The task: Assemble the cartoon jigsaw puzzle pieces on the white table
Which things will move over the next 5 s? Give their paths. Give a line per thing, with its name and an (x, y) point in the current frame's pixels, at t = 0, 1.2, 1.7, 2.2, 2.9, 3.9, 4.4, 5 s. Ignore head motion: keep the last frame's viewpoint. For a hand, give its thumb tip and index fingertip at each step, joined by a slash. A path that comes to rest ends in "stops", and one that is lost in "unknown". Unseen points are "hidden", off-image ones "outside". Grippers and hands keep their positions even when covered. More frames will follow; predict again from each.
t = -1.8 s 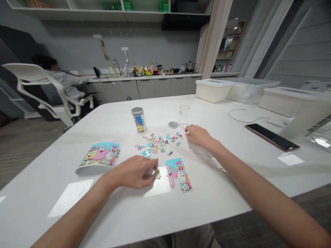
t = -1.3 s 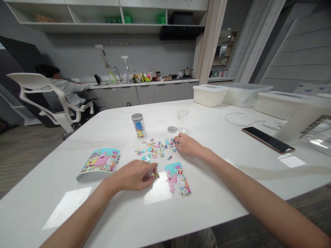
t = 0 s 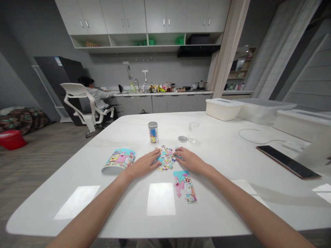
left hand: (161, 163)/(162, 153) (160, 165)/(164, 158) (159, 162)/(161, 158) (158, 160)/(159, 158) (162, 160)/(165, 159) (163, 165)/(165, 165) stops
right hand: (177, 158)/(173, 155) (177, 158)/(173, 157) (174, 163)/(170, 161) (181, 157)/(176, 158) (172, 168)/(170, 166) (180, 157)/(175, 159) (178, 160)/(173, 160) (176, 165)/(171, 164)

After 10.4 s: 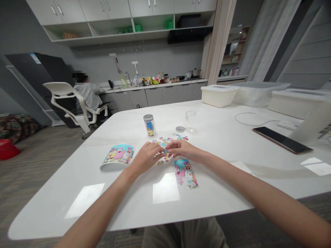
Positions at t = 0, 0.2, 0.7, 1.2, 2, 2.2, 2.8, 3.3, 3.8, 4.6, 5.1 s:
pink puzzle piece: hidden hidden hidden hidden hidden hidden (171, 148) (172, 154) (180, 171) (182, 175) (182, 177)
left hand: (166, 155)/(163, 153) (165, 154)/(163, 153) (163, 155)/(164, 156) (155, 152)/(159, 155) (151, 157)/(155, 158) (152, 156)/(154, 158) (154, 157)/(154, 160) (156, 157)/(157, 161) (172, 177)/(176, 178) (175, 183)/(175, 184) (176, 183)/(177, 184)
right hand: (167, 152)/(166, 149) (168, 154)/(166, 149) (169, 150)/(168, 148) (188, 137)/(185, 138) (179, 146)/(178, 146) (175, 146)/(172, 142) (173, 149)/(172, 151) (175, 153)/(171, 154) (185, 170)/(182, 174) (187, 174)/(185, 179) (187, 177)/(183, 179)

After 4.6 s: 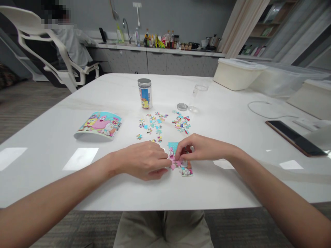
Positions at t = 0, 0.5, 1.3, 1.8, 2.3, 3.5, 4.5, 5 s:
left hand: (165, 167)/(165, 169) (166, 168)/(166, 169) (165, 168)/(166, 170) (166, 169)/(165, 170) (165, 169)/(166, 170) (165, 173)/(164, 174) (165, 173)/(164, 173) (165, 172)/(173, 171)

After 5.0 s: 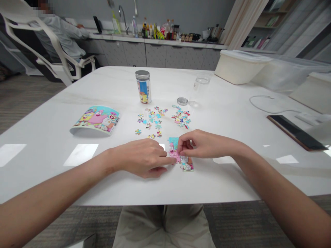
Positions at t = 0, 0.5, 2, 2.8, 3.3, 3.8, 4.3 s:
left hand: (164, 168)/(172, 166) (165, 169)/(173, 166) (164, 167)/(169, 168) (166, 160)/(168, 157) (169, 163)/(170, 147) (169, 158)/(171, 145) (169, 157)/(170, 145)
right hand: (185, 155)/(182, 157) (184, 159)/(183, 159) (183, 159)/(185, 159) (179, 147)/(183, 151) (186, 127)/(186, 130) (188, 123)/(187, 125) (186, 126)/(183, 126)

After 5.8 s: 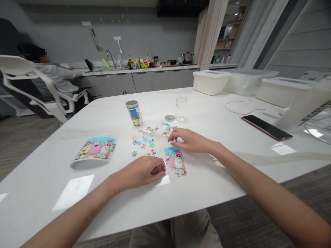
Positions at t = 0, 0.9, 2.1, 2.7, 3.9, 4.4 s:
left hand: (164, 173)/(162, 174) (165, 170)/(165, 170) (164, 171)/(171, 171) (165, 173)/(172, 172) (163, 169)/(170, 168) (160, 165)/(165, 165)
right hand: (174, 143)/(170, 145) (173, 148)/(171, 152) (175, 153)/(171, 155) (178, 159)/(171, 159) (179, 136)/(177, 137) (178, 139)/(177, 139)

